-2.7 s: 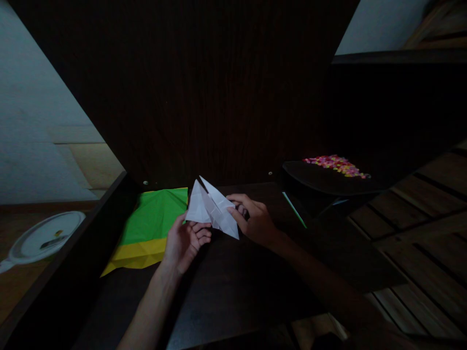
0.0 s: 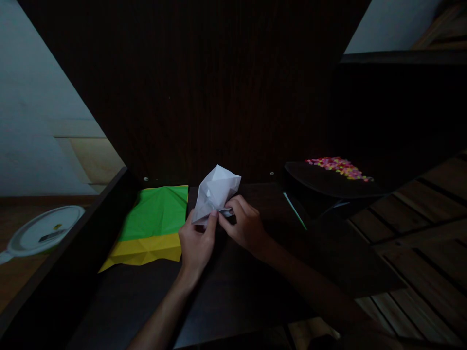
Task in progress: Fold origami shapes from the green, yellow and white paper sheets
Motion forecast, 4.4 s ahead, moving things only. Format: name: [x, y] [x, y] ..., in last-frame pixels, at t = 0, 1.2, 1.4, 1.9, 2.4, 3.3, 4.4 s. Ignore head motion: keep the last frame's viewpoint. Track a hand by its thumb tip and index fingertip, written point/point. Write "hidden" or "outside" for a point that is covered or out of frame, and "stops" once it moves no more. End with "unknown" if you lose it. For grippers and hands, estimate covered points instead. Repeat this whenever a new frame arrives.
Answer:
white origami paper sheet: [216, 193] [203, 199] [208, 199] [215, 195] [202, 205] [207, 199] [219, 200]
left hand: [215, 214]/[213, 213] [200, 206]/[199, 201] [202, 207]/[198, 204] [206, 206]/[203, 204] [217, 208]/[209, 199] [222, 208]/[215, 206] [223, 212]/[212, 210]
right hand: [220, 211]/[224, 213] [238, 203]/[227, 192] [244, 194]/[236, 195] [244, 190]/[242, 199] [225, 212]/[222, 207] [230, 204]/[223, 198] [229, 197]/[229, 191]

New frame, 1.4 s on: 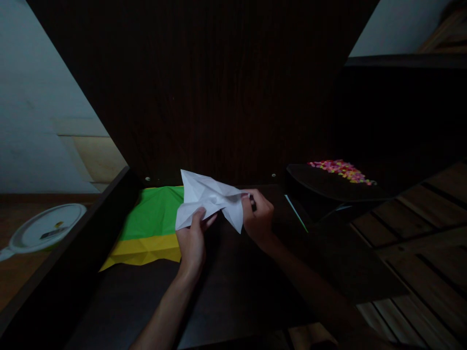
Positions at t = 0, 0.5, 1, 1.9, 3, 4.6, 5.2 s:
white origami paper sheet: [210, 199] [216, 196] [204, 205] [209, 199] [221, 201] stops
left hand: [204, 207]/[200, 204] [207, 206]/[205, 205] [218, 209]/[211, 200] [224, 209]/[216, 207] [225, 213]/[214, 211] [217, 212]/[214, 214] [210, 223]/[204, 228]
right hand: [247, 195]/[238, 196] [246, 192]/[244, 200] [227, 213]/[224, 208] [231, 205]/[225, 199] [231, 198]/[231, 192] [242, 192]/[243, 186] [244, 194]/[239, 196]

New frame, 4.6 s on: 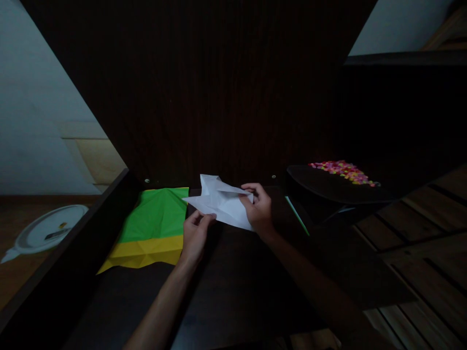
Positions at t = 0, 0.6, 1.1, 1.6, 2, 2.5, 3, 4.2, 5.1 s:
white origami paper sheet: [221, 202] [220, 202] [208, 204] [120, 174] [153, 220] [149, 222] [151, 219] [155, 214] [156, 214]
left hand: [215, 215]/[212, 217] [208, 226]/[202, 231] [196, 216]/[197, 215] [136, 223]/[147, 200] [162, 239]/[170, 221] [168, 243]/[167, 222] [159, 241]/[157, 221] [169, 229]/[157, 218] [178, 229]/[160, 210]
right hand: [241, 195]/[242, 189] [243, 196]/[238, 198] [234, 204]/[229, 204] [222, 208]/[221, 210] [197, 212]/[197, 216] [154, 216]/[150, 213] [156, 215]/[154, 205] [159, 209]/[156, 199] [166, 211]/[166, 199]

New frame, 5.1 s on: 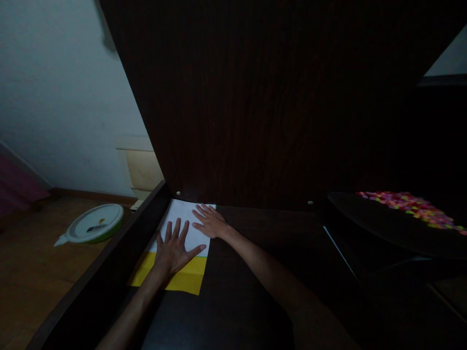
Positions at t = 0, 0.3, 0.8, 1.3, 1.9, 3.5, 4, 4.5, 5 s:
left hand: [201, 246]/[187, 222] [190, 244]/[186, 228] [190, 245]/[182, 229] [189, 245]/[183, 230] [189, 245]/[182, 228] [196, 236]/[184, 220] [196, 238]/[185, 222] [196, 237]/[183, 222] [191, 236]/[184, 222]
right hand: [192, 225]/[192, 212] [193, 225]/[193, 212] [174, 224]/[171, 216] [170, 221]/[170, 211] [176, 222]/[173, 212] [204, 228]/[210, 211] [205, 228]/[209, 211] [204, 225]/[206, 208] [190, 229]/[190, 217]

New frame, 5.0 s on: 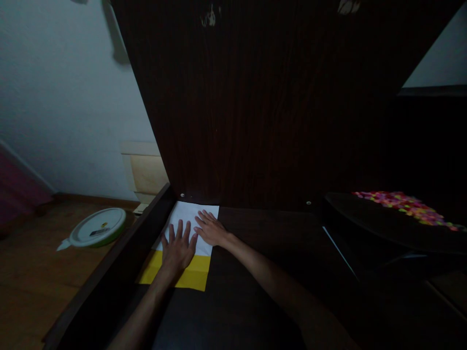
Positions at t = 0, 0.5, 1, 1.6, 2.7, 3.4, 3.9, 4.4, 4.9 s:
left hand: [195, 236]/[188, 223] [193, 241]/[186, 227] [191, 243]/[186, 227] [248, 258]/[249, 240] [252, 270]/[254, 246] [253, 270]/[253, 246] unknown
right hand: [194, 230]/[194, 218] [193, 232]/[193, 217] [212, 243]/[210, 224] [277, 261]/[271, 240] [271, 269]/[265, 245] unknown

